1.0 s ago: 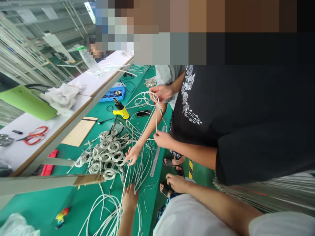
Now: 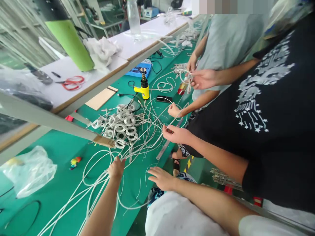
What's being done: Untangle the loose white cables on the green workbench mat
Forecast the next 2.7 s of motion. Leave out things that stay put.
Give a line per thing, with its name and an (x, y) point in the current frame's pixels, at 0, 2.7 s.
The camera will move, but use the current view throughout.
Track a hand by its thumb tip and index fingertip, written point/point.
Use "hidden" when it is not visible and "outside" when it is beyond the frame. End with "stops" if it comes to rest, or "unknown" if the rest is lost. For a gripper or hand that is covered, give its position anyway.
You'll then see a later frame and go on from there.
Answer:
loose white cables: (101, 178) (117, 170)
left hand: (125, 158)/(120, 160) (147, 160)/(141, 155)

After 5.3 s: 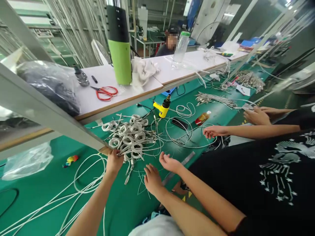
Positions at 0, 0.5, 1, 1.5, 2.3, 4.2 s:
loose white cables: (89, 186) (84, 188) (88, 189) (88, 188) (86, 198) (128, 179)
left hand: (121, 155)/(121, 154) (121, 161)/(123, 157) (121, 161)/(121, 159) (123, 165)/(122, 161) (123, 170)/(122, 168) (181, 201)/(179, 201)

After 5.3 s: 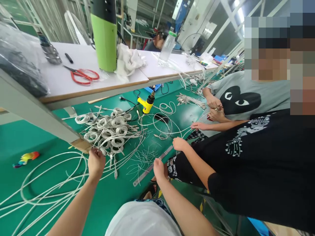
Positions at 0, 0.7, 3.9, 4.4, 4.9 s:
loose white cables: (66, 184) (75, 180) hidden hidden hidden
left hand: (101, 152)/(99, 150) (123, 164)/(129, 159) unknown
right hand: (155, 161)/(154, 159) (136, 164)/(136, 154) (231, 140)/(217, 137) unknown

